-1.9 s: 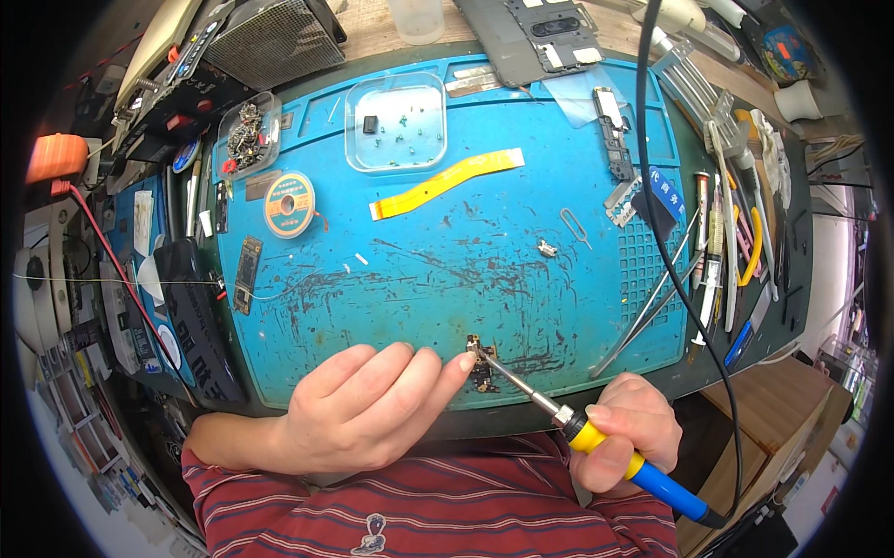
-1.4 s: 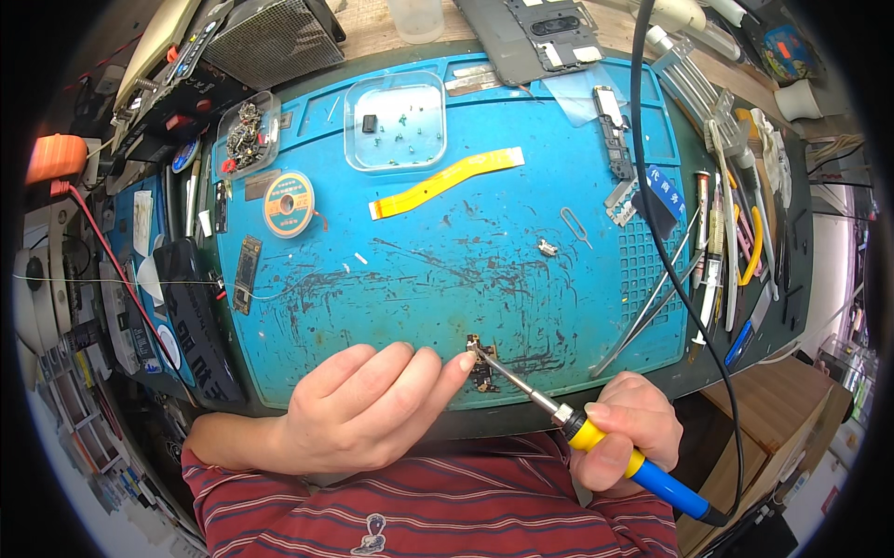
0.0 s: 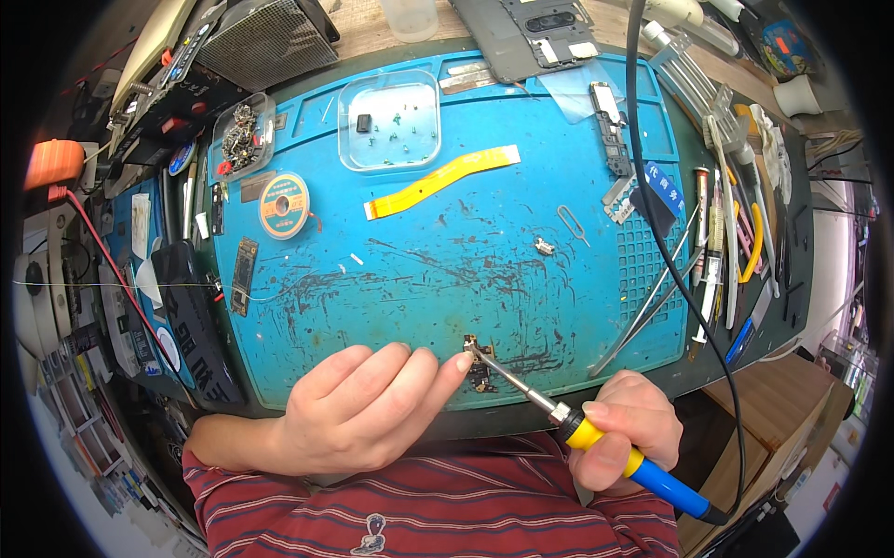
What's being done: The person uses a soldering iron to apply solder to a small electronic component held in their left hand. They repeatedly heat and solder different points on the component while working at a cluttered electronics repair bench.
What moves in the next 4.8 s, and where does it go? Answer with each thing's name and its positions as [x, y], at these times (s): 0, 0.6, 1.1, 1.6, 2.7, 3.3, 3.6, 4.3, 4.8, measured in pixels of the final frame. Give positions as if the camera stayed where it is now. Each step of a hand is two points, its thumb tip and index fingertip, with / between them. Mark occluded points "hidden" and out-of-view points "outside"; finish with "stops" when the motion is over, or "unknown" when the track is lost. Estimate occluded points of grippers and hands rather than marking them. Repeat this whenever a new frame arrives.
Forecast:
blue and yellow soldering iron: [576, 427] [578, 425] [583, 428] [580, 427] [581, 425] [582, 423] [604, 398] [536, 350] [505, 314]
small black circuit board: [478, 364] [479, 363] [478, 363] [478, 363] [478, 363] [479, 362] [477, 363] [480, 354] [453, 356]
right hand: [583, 435]/[594, 406] [586, 429]/[594, 403] [592, 434]/[599, 408] [591, 429]/[596, 405] [591, 425]/[595, 404] [590, 430]/[596, 404] [548, 448]/[616, 391] [502, 376]/[498, 361] [499, 354]/[482, 342]

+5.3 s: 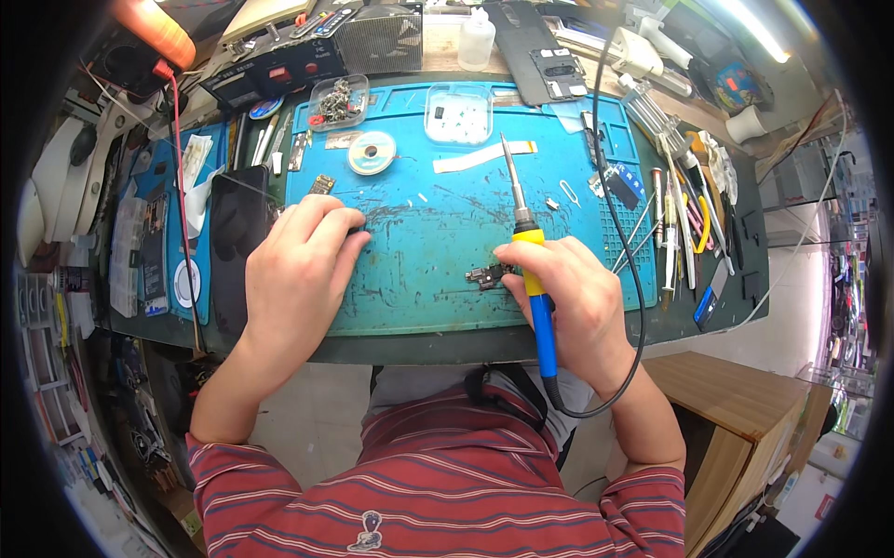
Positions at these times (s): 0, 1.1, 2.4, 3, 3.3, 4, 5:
blue and yellow soldering iron: [528, 237] [597, 313] [582, 316] stops
thin silver solder wire: [256, 187] [311, 93] [312, 119] [312, 120] [312, 124] [312, 129] [310, 132]
left hand: [353, 242]/[352, 216] [439, 275]/[445, 264] [442, 277]/[452, 266] stops
right hand: [515, 280]/[510, 250] [607, 323]/[597, 297] [597, 303]/[587, 298] [593, 305]/[587, 298] stops

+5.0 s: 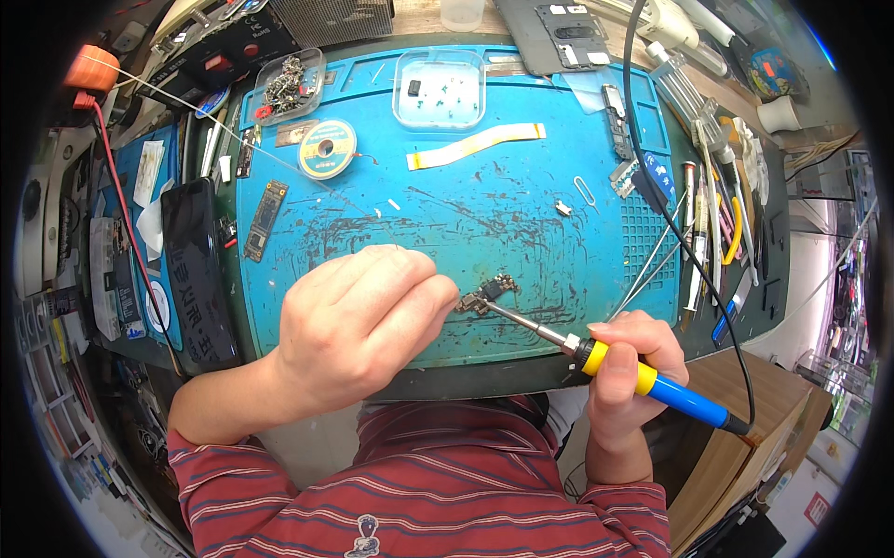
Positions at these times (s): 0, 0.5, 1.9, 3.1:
blue and yellow soldering iron: [590, 356] [589, 355] [635, 312] [616, 337]
thin silver solder wire: [240, 140] [239, 142] [243, 163] [243, 163]
right hand: [599, 346]/[596, 331] [597, 345]/[596, 332] [666, 306]/[641, 300] [638, 326]/[629, 329]

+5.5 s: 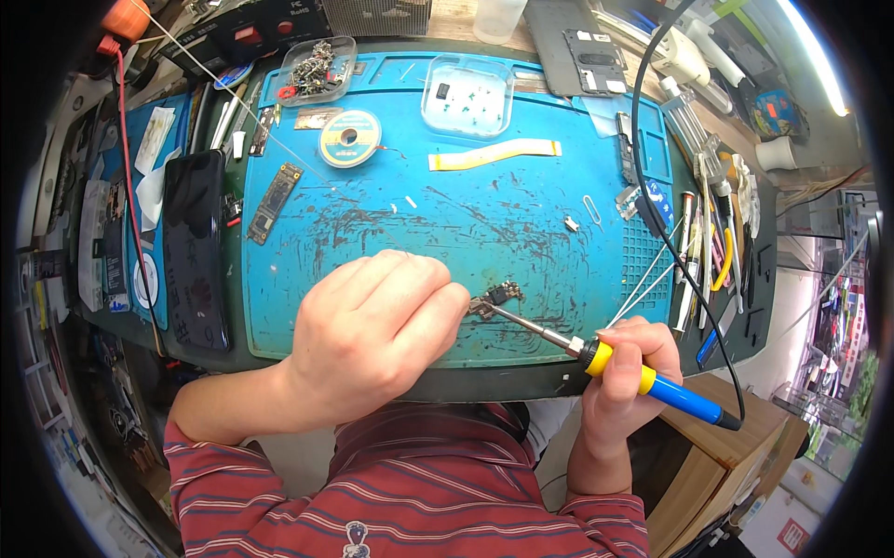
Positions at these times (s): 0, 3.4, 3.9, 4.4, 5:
blue and yellow soldering iron: [594, 356] [595, 355] [596, 355] [593, 355] [637, 344]
thin silver solder wire: [265, 130] [261, 127] hidden hidden [265, 108]
right hand: [614, 346]/[607, 342] [611, 347]/[610, 344] [617, 347]/[612, 343] [611, 345]/[607, 343] [663, 363]/[654, 323]

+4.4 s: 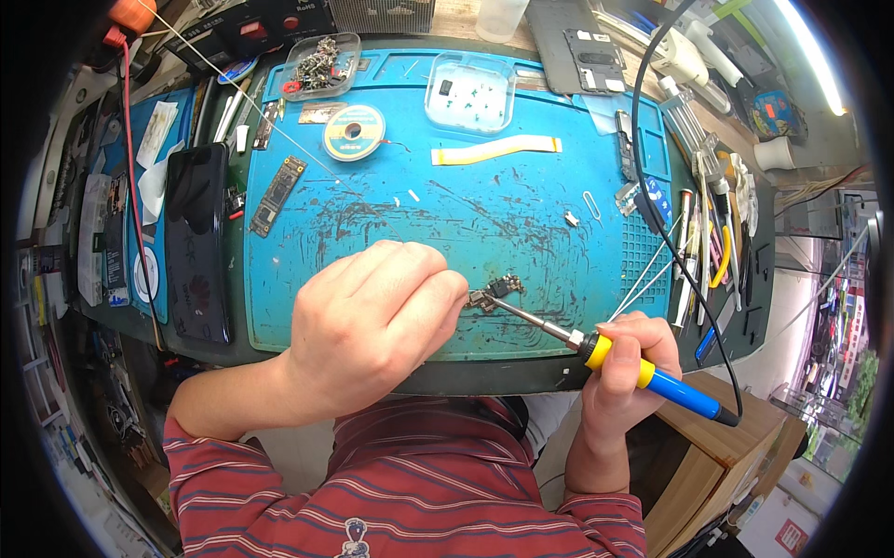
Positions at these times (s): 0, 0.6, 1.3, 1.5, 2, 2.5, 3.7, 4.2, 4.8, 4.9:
blue and yellow soldering iron: [594, 349] [637, 338] [639, 299] [635, 309] [620, 353] [613, 343] [605, 361] [595, 362] stops
thin silver solder wire: hidden [273, 100] [281, 63] [267, 91] [284, 99] [232, 103] [229, 130] [231, 137] stops
right hand: [612, 339]/[607, 338] [663, 356]/[653, 318] [623, 327]/[651, 287] [630, 331]/[653, 293] [618, 364]/[634, 334] [604, 364]/[627, 325] [628, 350]/[619, 345] [611, 351]/[607, 345] [599, 353]/[605, 345] [598, 353]/[605, 345]

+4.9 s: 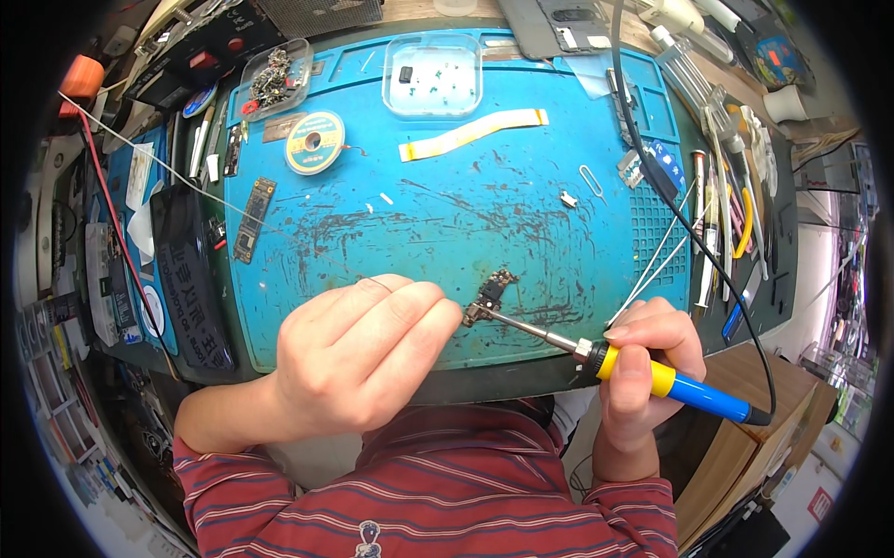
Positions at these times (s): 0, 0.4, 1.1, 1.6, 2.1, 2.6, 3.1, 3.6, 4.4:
blue and yellow soldering iron: [602, 359] [602, 359] [603, 357] [603, 358] [598, 362] [607, 362] [650, 343] [682, 345] [602, 376]
small black circuit board: [489, 297] [489, 297] [489, 297] [489, 297] [489, 297] [489, 297] [489, 297] [479, 301] [474, 286]
thin silver solder wire: [187, 181] [188, 178] [189, 177] [189, 178] [194, 172] [200, 169] [194, 177] [163, 154] [163, 154]
left hand: [423, 314]/[436, 306] [423, 314]/[437, 306] [423, 314]/[436, 306] [423, 315]/[438, 305] [421, 309]/[434, 301] [421, 308]/[434, 300] [385, 293]/[405, 242] [436, 300]/[469, 278] [447, 302]/[454, 270]
right hand: [611, 348]/[617, 339] [612, 347]/[618, 338] [614, 347]/[619, 338] [612, 350]/[618, 339] [608, 350]/[615, 342] [618, 355]/[623, 342] [676, 356]/[669, 324] [707, 377]/[695, 319] [595, 390]/[618, 365]

